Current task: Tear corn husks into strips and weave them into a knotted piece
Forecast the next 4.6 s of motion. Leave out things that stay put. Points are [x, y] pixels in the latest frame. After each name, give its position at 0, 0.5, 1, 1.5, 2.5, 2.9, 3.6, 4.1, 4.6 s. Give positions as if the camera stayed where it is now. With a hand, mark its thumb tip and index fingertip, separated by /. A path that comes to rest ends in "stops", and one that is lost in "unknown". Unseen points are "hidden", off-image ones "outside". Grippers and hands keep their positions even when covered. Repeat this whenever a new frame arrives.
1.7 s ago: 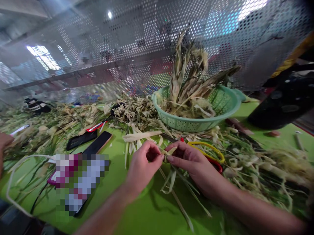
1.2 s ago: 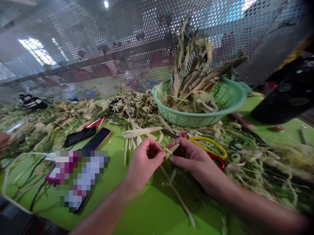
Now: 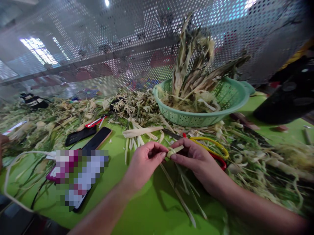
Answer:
left hand: [166, 154]/[167, 153] [166, 157]/[163, 154] [166, 158]/[166, 153] [166, 156]/[167, 151] [168, 158]/[161, 152] [170, 161]/[164, 153] [166, 155]/[161, 151] stops
right hand: [170, 154]/[173, 150] [168, 158]/[171, 152] [170, 152]/[170, 148] [172, 150]/[172, 148] [168, 155]/[169, 152] [170, 156]/[168, 153] [170, 154]/[168, 149] [170, 154]/[165, 149] [172, 151]/[165, 147]

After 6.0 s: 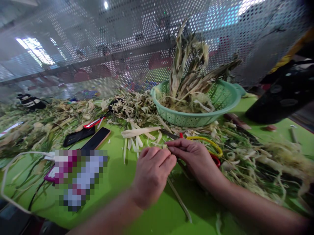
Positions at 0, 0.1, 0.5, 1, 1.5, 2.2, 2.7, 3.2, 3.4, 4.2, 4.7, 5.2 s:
knotted corn husk strip piece: [165, 148] [166, 148] [168, 143] [168, 140] [165, 141] [160, 141] [162, 141] [168, 147] [170, 149] [175, 160] [168, 149] [167, 149]
left hand: [170, 159]/[175, 158] [171, 160]/[177, 159] [169, 154]/[165, 150] [170, 149]/[172, 141] [169, 148]/[174, 144] [162, 145]/[169, 151] [159, 144]/[162, 153] [166, 150]/[172, 156] [169, 153]/[174, 161] [172, 166]/[167, 176] [168, 155]/[168, 164] [162, 152]/[162, 155]
right hand: [168, 148]/[165, 146] [168, 148]/[166, 146] [173, 141]/[172, 138] [174, 139]/[173, 137] [171, 139]/[170, 137] [168, 144]/[168, 144] [171, 141]/[174, 146] [172, 142]/[174, 145] [175, 138]/[177, 143] [169, 148]/[175, 151] [170, 146]/[168, 145] [166, 153]/[166, 149]

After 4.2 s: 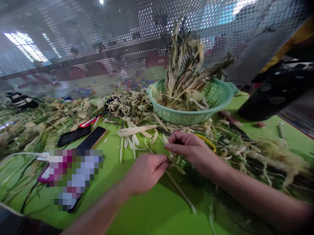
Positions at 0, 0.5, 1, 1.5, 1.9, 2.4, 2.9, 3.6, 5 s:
knotted corn husk strip piece: [171, 157] [164, 147] [163, 147] [164, 146] [162, 145] [164, 149] [164, 147] [161, 148] [167, 159]
left hand: [167, 163]/[163, 173] [163, 152]/[164, 161] [158, 149]/[158, 152] [159, 153]/[161, 159] [162, 148]/[165, 146] [165, 153]/[165, 158] [162, 151]/[165, 153] [160, 147]/[163, 152] [171, 162]/[170, 168]
right hand: [164, 145]/[171, 148] [165, 143]/[163, 142] [161, 151]/[162, 147] [162, 145]/[163, 150] [164, 142]/[162, 146] [166, 140]/[175, 152] [168, 135]/[172, 150] [163, 152]/[173, 161] [166, 148]/[175, 159]

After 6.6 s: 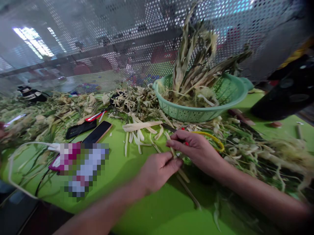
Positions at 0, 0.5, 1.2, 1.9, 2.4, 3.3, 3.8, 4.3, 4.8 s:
knotted corn husk strip piece: [174, 155] [168, 152] [168, 153] [172, 141] [171, 144] [170, 145] [170, 144] [170, 144] [174, 148]
left hand: [180, 158]/[176, 169] [169, 144]/[171, 156] [169, 147]/[170, 158] [166, 142]/[164, 148] [167, 149]/[165, 155] [166, 147]/[168, 151] [167, 149]/[165, 157] [170, 147]/[170, 151] [168, 155]/[169, 158]
right hand: [168, 141]/[173, 146] [170, 144]/[181, 156] [173, 143]/[185, 154] [173, 141]/[173, 144] [170, 143]/[170, 150] [168, 149]/[169, 151] [173, 149]/[172, 149] [173, 149]/[175, 150] [167, 151]/[173, 160]

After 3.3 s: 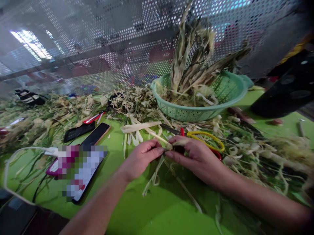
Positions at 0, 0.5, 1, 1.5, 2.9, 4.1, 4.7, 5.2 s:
left hand: [164, 149]/[167, 153] [166, 151]/[163, 159] [168, 149]/[169, 153] [167, 157]/[168, 160] [170, 152]/[170, 158] [167, 152]/[168, 154] [168, 147]/[162, 146] [169, 148]/[164, 144]
right hand: [167, 151]/[168, 153] [172, 151]/[171, 151] [172, 151]/[174, 152] [166, 153]/[172, 162] [168, 146]/[175, 158] [172, 142]/[172, 147] [169, 144]/[165, 148] [170, 145]/[164, 149]

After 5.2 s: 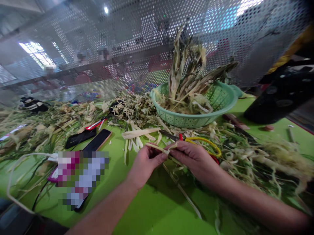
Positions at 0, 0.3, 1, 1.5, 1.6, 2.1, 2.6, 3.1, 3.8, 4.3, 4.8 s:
left hand: [168, 154]/[163, 150] [167, 153]/[166, 152] [168, 157]/[166, 157] [165, 153]/[169, 153] [167, 154]/[169, 154] [170, 157]/[169, 156] [167, 154]/[171, 155] [163, 150]/[164, 148] [166, 153]/[166, 155] [166, 153]/[164, 153] [167, 155]/[168, 154]
right hand: [168, 151]/[163, 154] [168, 149]/[168, 153] [171, 143]/[173, 144] [169, 147]/[169, 147] [168, 148]/[168, 149] [172, 146]/[174, 149] [170, 147]/[171, 150] [167, 151]/[169, 150] [170, 151]/[172, 156] [170, 147]/[171, 151] [167, 149]/[169, 154]

